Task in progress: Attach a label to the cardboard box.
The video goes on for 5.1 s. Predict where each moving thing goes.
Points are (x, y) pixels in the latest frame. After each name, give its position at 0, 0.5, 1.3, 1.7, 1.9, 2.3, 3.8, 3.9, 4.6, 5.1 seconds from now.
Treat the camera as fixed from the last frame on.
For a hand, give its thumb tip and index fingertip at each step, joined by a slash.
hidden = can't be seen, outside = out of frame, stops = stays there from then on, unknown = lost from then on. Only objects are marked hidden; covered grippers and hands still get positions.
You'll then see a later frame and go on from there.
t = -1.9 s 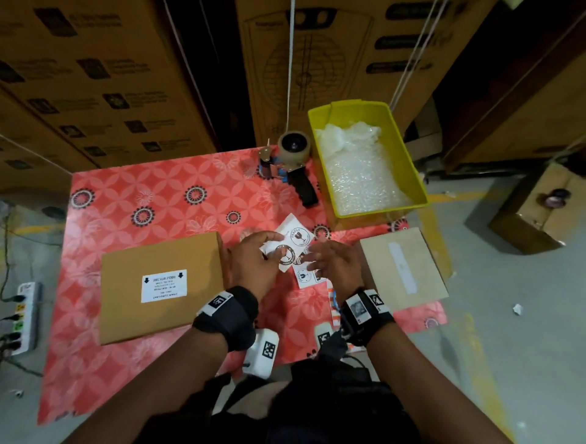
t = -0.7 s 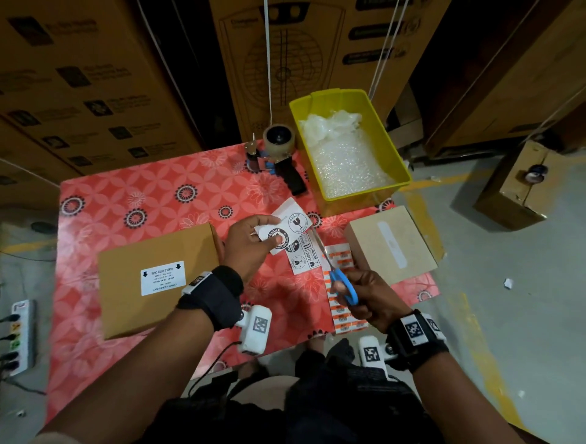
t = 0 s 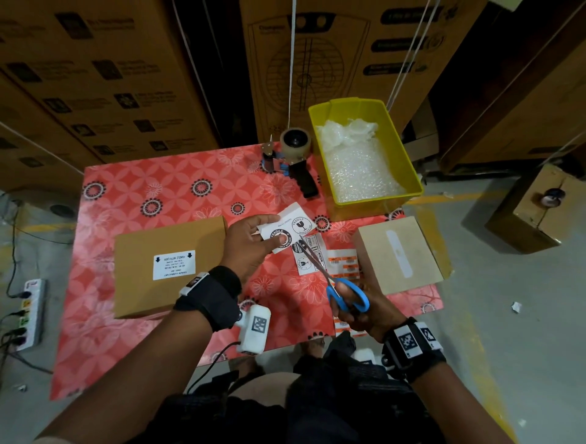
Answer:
blue-handled scissors: (334, 282) (329, 271) (331, 272) (331, 271) (332, 268) (335, 266) (348, 261) (350, 262) (348, 278) (348, 278)
white sticker with bold round logo: (277, 237) (288, 243) (292, 239) (293, 237) (299, 241) (304, 243) (309, 244) (309, 244) (318, 250) (318, 251)
white sticker with wine-glass symbol: (299, 222) (311, 227) (315, 225) (316, 225) (322, 233) (328, 235) (331, 254) stops
left hand: (285, 239)/(279, 221) (294, 248)/(289, 229) (297, 245)/(289, 222) (297, 244)/(290, 221) (302, 249)/(299, 226) (310, 249)/(290, 211) (304, 248)/(300, 232) (303, 247)/(300, 232) (313, 249)/(298, 230) (315, 250)/(309, 234)
right hand: (335, 282)/(333, 310) (329, 269)/(326, 298) (327, 268)/(333, 297) (325, 273)/(337, 296) (327, 268)/(330, 295) (330, 264)/(336, 292) (354, 272)/(355, 274) (356, 272)/(358, 273) (329, 229)/(328, 220) (318, 239)/(316, 231)

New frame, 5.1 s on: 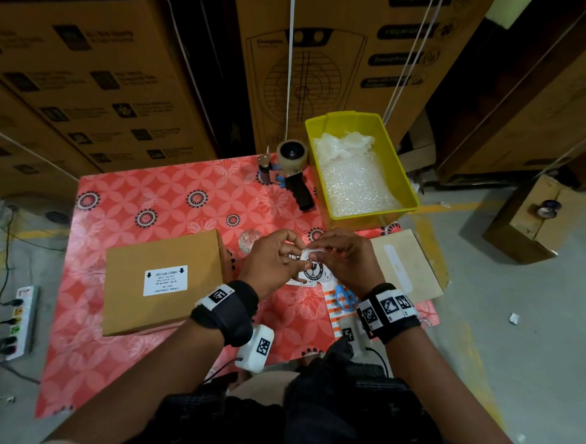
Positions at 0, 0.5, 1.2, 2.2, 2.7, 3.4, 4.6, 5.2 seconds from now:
white sticker with bold round logo: (312, 268) (317, 261) (361, 265) (271, 249) (192, 254) (177, 254) (174, 251) (166, 260)
square white backing paper: hidden hidden (325, 261) hidden hidden hidden (330, 250) (330, 250)
left hand: (309, 267)/(302, 250) (301, 248)/(305, 250) (318, 252)/(317, 249) (246, 268)/(251, 260) (190, 287)/(185, 267) (193, 280)/(178, 259) (218, 285)/(200, 247) (204, 284)/(189, 242)
right hand: (312, 255)/(310, 247) (322, 254)/(320, 254) (378, 268)/(372, 265) (296, 234)/(299, 234) (216, 235)/(216, 233) (198, 237)/(199, 237) (223, 275)/(213, 251) (201, 289)/(198, 248)

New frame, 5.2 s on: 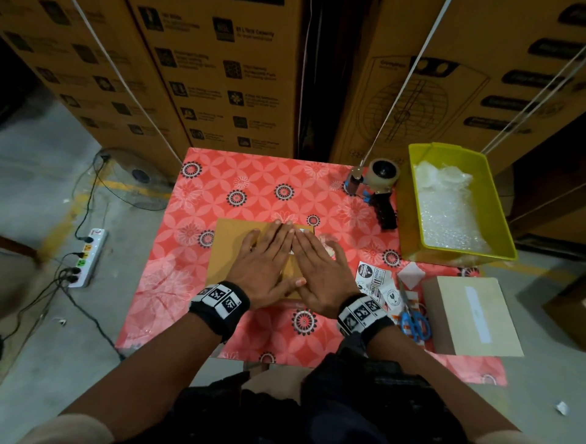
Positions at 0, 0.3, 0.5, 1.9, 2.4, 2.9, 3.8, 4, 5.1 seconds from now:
brown cardboard box: (256, 258) (256, 258) (256, 258) (264, 261) (265, 260) (264, 260) (265, 258) (269, 262) (275, 263)
left hand: (302, 274)/(290, 232) (297, 271)/(288, 233) (304, 279)/(286, 234) (241, 234)/(226, 216) (227, 227)/(219, 234) (235, 272)/(229, 240) (262, 266)/(239, 228) (262, 260)/(248, 215) (277, 264)/(249, 231)
right hand: (295, 277)/(297, 239) (285, 265)/(300, 226) (293, 283)/(294, 243) (307, 234)/(321, 231) (302, 261)/(312, 234) (298, 287)/(308, 260) (290, 264)/(321, 245) (283, 283)/(286, 284) (294, 281)/(302, 288)

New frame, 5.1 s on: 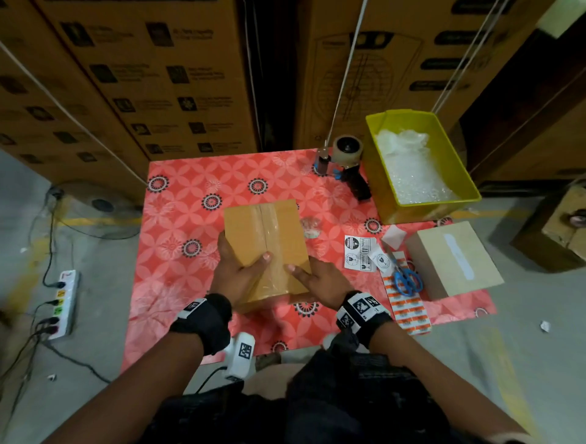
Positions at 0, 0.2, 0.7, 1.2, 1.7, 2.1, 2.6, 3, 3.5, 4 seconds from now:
blue-handled scissors: (404, 276) (404, 276) (404, 276) (404, 276) (404, 276) (404, 276) (404, 276) (398, 271) (399, 258) (379, 243)
orange and white label sheet: (406, 296) (406, 296) (406, 296) (409, 300) (420, 307) (419, 309) (401, 299) stops
left hand: (269, 251)/(233, 227) (268, 250)/(228, 225) (372, 280)/(380, 263) (398, 311)/(400, 307) (403, 335)/(396, 310) (405, 327)/(401, 311) (395, 304)/(391, 296) (376, 312)/(388, 280) (378, 300)/(386, 275) (380, 311)/(392, 276)
right hand: (288, 265)/(297, 271) (304, 261)/(304, 274) (424, 335)/(425, 338) (416, 340)/(418, 336) (429, 344)/(430, 332) (428, 348)/(435, 335) (433, 331)/(443, 323) (402, 280)/(407, 269) (403, 270)/(407, 259) (406, 252)/(399, 241)

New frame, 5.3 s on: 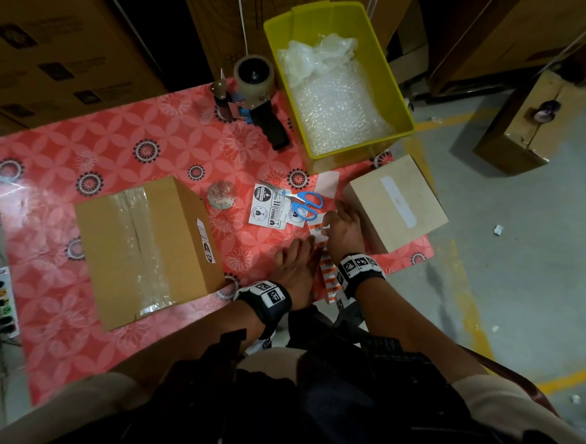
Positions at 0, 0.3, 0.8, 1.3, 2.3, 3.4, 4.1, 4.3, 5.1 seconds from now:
orange and white label sheet: (328, 263) (329, 263) (328, 265) (328, 247) (314, 253) (319, 225) (310, 232) stops
small orange barcode label: hidden hidden hidden hidden (321, 205) (372, 208) (318, 195) (279, 195) (161, 239)
left hand: (313, 291)/(321, 245) (320, 289)/(321, 243) (310, 245)/(315, 226) (324, 215)/(317, 179) (320, 217)/(323, 207) (301, 210)/(274, 173) (289, 195)/(286, 183) (266, 199)/(267, 204) (125, 250)/(128, 244)
right hand: (329, 235)/(328, 222) (324, 239)/(327, 212) (342, 240)/(334, 224) (336, 209)/(351, 179) (326, 204)/(322, 199) (376, 210)/(377, 204) (322, 196)/(324, 195) (279, 200)/(281, 196) (162, 248)/(163, 247)

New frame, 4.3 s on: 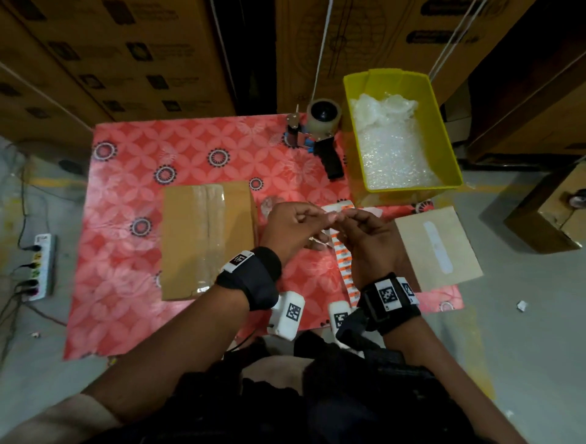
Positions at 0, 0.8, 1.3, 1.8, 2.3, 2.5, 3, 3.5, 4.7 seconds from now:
brown cardboard box: (209, 239) (209, 239) (209, 239) (209, 239) (209, 239) (209, 239) (209, 239) (202, 240) (96, 140)
small orange barcode label: (336, 215) (225, 232) (229, 236) (232, 236) (225, 240) stops
left hand: (329, 215)/(326, 220) (199, 232)/(202, 228) (209, 260)/(210, 239) (240, 287)/(213, 234) (240, 288)/(209, 229) (242, 292)/(202, 230) (221, 293)/(200, 238) (208, 298)/(175, 232) (104, 187)/(69, 131)
right hand: (338, 219)/(341, 216) (230, 238)/(231, 237) (232, 239)/(233, 241) (235, 235)/(244, 234) (234, 236)/(259, 228) (218, 234)/(260, 226) (204, 269)/(211, 229) (206, 304)/(236, 216) (115, 187)/(93, 121)

